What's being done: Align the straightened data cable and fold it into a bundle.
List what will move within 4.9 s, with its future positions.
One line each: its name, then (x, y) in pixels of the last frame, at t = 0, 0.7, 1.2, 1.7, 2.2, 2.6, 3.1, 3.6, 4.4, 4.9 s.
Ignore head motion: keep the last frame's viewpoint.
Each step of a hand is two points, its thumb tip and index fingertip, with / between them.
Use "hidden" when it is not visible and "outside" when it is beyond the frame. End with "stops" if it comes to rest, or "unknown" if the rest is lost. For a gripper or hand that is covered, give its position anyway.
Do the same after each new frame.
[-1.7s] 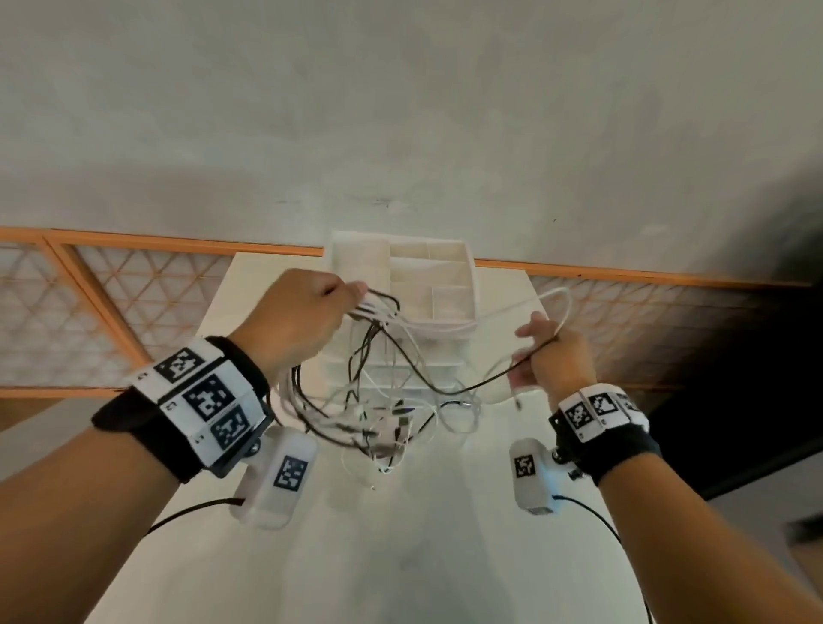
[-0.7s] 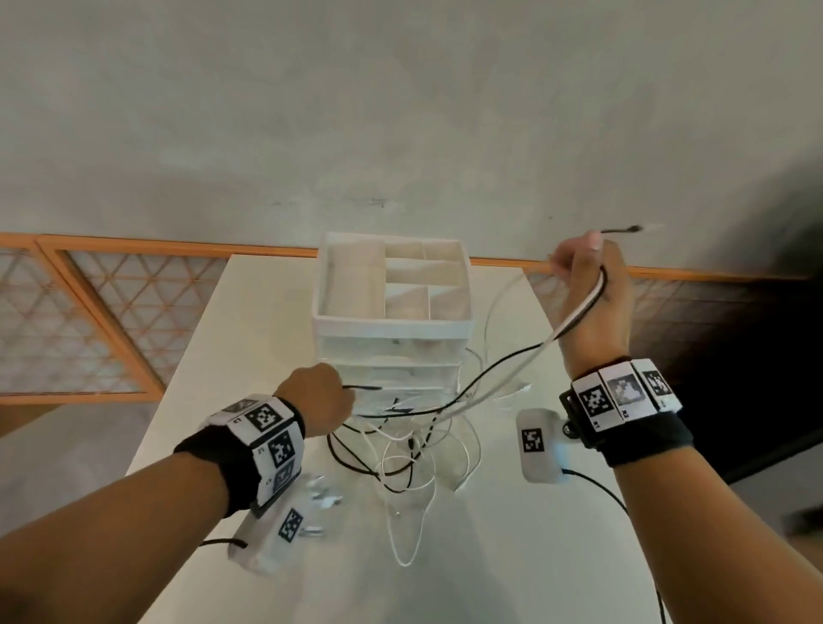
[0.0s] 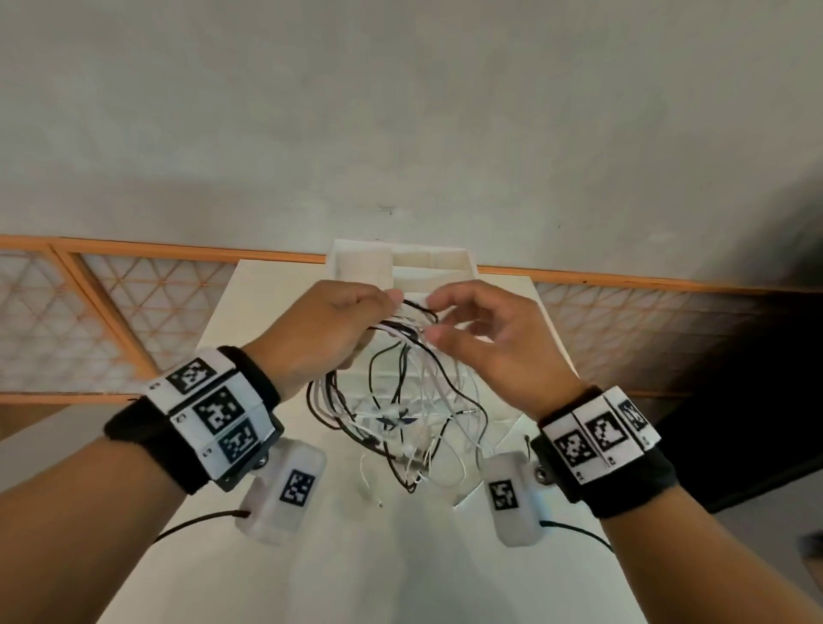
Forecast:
bunch of black and white data cables: (396, 367) (402, 345) (384, 365) (388, 369) (375, 315) (392, 358) (425, 327) (417, 344) (427, 334) (430, 333)
left hand: (398, 292)/(367, 328) (395, 276)/(356, 318) (371, 297)/(332, 334) (387, 298)/(352, 333) (323, 211)/(299, 252) (385, 268)/(352, 306) (419, 231)/(401, 287) (386, 257)/(339, 298) (401, 276)/(364, 330) (389, 303)/(362, 361)
right hand: (431, 330)/(431, 311) (433, 357)/(434, 360) (581, 308)/(562, 300) (443, 342)/(440, 302) (482, 425)/(488, 441) (530, 359)/(558, 307) (423, 403)/(425, 422) (568, 339)/(568, 328) (466, 376)/(481, 392) (525, 326)/(539, 339)

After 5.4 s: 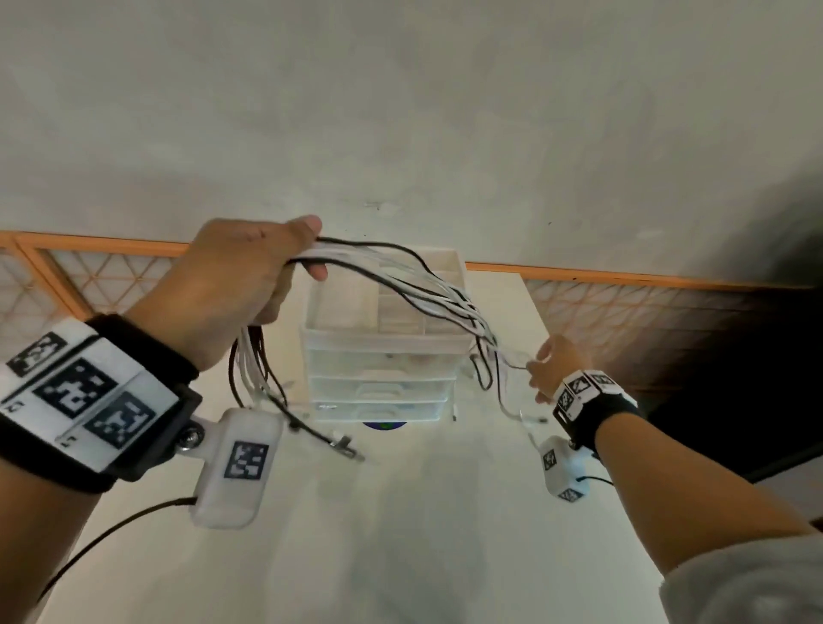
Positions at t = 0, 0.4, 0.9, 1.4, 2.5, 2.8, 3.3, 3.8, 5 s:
bunch of black and white data cables: (399, 280) (402, 325) (418, 372) (426, 333) (470, 498) (420, 428) (407, 431) (417, 421) (403, 584)
left hand: (317, 217)/(323, 276) (360, 233)/(364, 288) (438, 300)/(401, 350) (360, 355)/(333, 426) (376, 450)/(350, 459) (387, 428)/(390, 422) (373, 426)/(369, 430) (364, 365)/(382, 386) (265, 545)/(276, 574)
right hand: (533, 362)/(539, 361) (555, 367)/(555, 353) (397, 346)/(402, 337) (522, 268)/(529, 297) (529, 448)/(513, 395) (396, 434)/(391, 421) (380, 429)/(372, 398) (379, 428)/(383, 389) (293, 574)/(285, 581)

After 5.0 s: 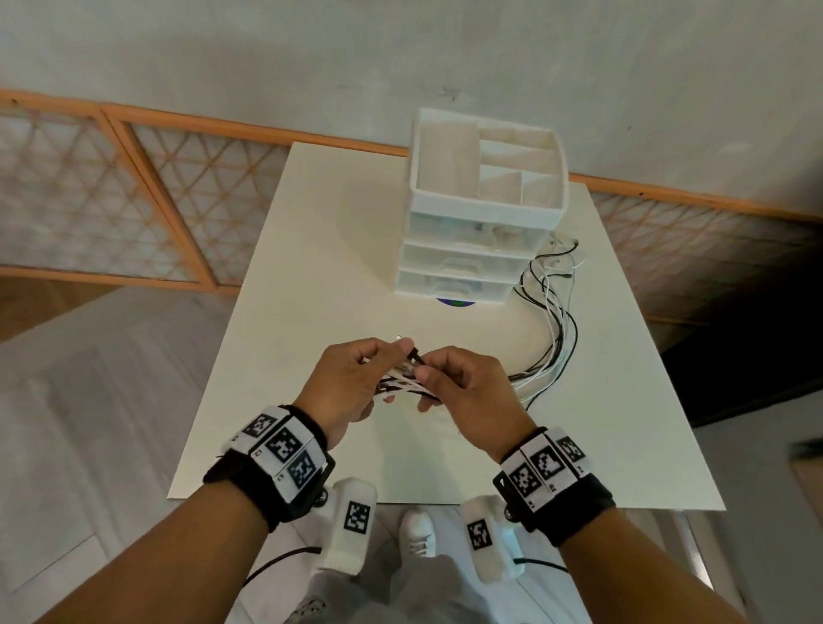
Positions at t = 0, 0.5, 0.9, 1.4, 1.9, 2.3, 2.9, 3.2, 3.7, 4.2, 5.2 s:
bunch of black and white data cables: (514, 377) (518, 374) (526, 375) (530, 379) (543, 378) (547, 379) (548, 379) (548, 381) (548, 376) (557, 370) (551, 375)
left hand: (407, 337)/(410, 365) (395, 332)/(404, 364) (383, 319)/(411, 345) (425, 323)/(423, 353) (405, 319)/(426, 356) (468, 352)/(442, 372) (444, 358)/(433, 348) (439, 318)/(438, 354) (428, 326)/(430, 327) (440, 350)/(432, 318) (444, 287)/(418, 257)
right hand: (420, 368)/(415, 371) (409, 370)/(404, 339) (419, 375)/(411, 341) (421, 380)/(415, 336) (438, 380)/(430, 356) (434, 388)/(424, 370) (450, 367)/(432, 326) (440, 366)/(418, 328) (439, 360)/(429, 338) (450, 363)/(436, 324) (432, 369)/(418, 332)

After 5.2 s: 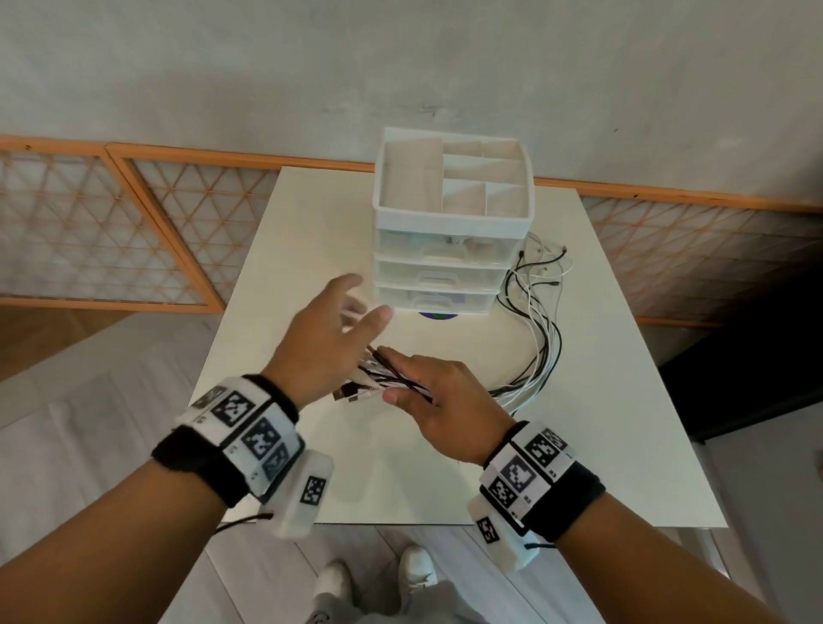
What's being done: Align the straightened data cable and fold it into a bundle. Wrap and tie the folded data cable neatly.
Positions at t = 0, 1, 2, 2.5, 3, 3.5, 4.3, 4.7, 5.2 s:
bunch of black and white data cables: (508, 389) (527, 344) (406, 331) (426, 332) (422, 331) (419, 336) (390, 309) (397, 309) (438, 350)
left hand: (390, 304)/(370, 275) (470, 320)/(450, 385) (435, 277)/(417, 300) (452, 317)/(446, 326) (470, 282)/(460, 319) (431, 351)/(426, 364) (423, 259)/(422, 284) (433, 268)/(431, 288) (482, 358)/(452, 370)
right hand: (386, 386)/(374, 349) (431, 370)/(443, 356) (461, 319)/(436, 285) (454, 279)/(425, 268) (443, 368)/(467, 375) (460, 336)/(482, 343) (419, 342)/(398, 292) (410, 368)/(424, 295) (475, 337)/(496, 354)

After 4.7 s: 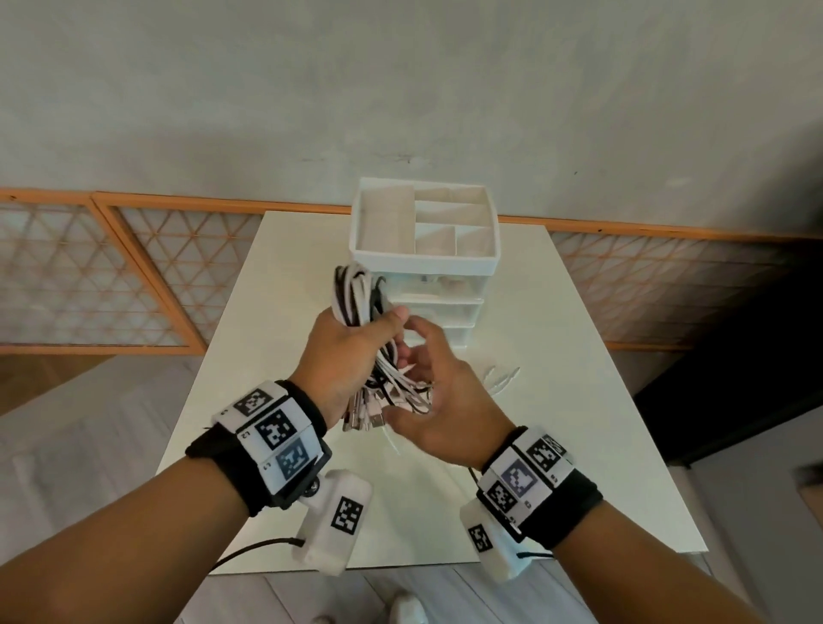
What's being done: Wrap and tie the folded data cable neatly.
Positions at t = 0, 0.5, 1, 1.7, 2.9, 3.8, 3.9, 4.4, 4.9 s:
bunch of black and white data cables: (370, 347) (410, 385) (409, 376) (374, 361) (396, 371) (357, 355) (362, 354) (370, 349) (372, 342)
left hand: (403, 309)/(401, 327) (450, 392)/(423, 405) (439, 392)/(422, 385) (430, 306)/(403, 329) (428, 387)/(423, 382) (385, 366)/(379, 351) (385, 362)/(384, 348) (405, 340)/(397, 323) (407, 343)/(413, 336)
right hand: (385, 404)/(396, 333) (447, 371)/(467, 387) (453, 366)/(444, 366) (406, 347)/(400, 352) (412, 406)/(424, 418) (447, 329)/(433, 344) (449, 322)/(426, 339) (417, 332)/(396, 341) (409, 323)/(399, 327)

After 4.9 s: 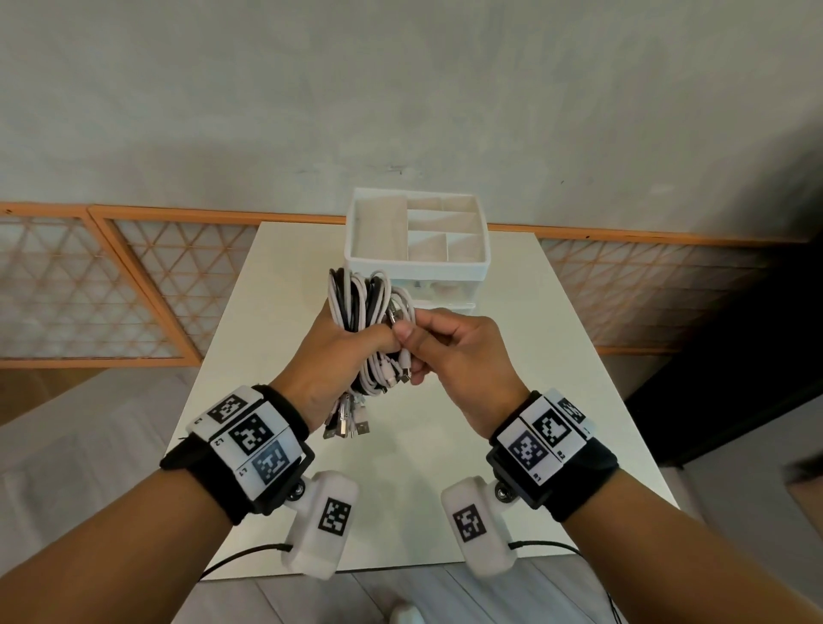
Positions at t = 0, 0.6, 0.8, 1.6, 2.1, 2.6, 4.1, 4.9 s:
bunch of black and white data cables: (368, 342) (370, 359) (370, 364) (363, 359) (376, 352) (378, 349) (372, 361) (345, 349)
left hand: (402, 342)/(407, 336) (404, 355)/(405, 343) (396, 366)/(412, 347) (404, 322)/(403, 325) (416, 330)/(416, 330) (416, 314)/(425, 334) (408, 351)/(407, 344) (371, 343)/(383, 328)
right hand: (402, 324)/(393, 328) (400, 367)/(388, 353) (407, 351)/(404, 343) (385, 364)/(392, 383) (409, 344)/(409, 344) (419, 320)/(418, 334) (399, 367)/(410, 379) (357, 359)/(364, 320)

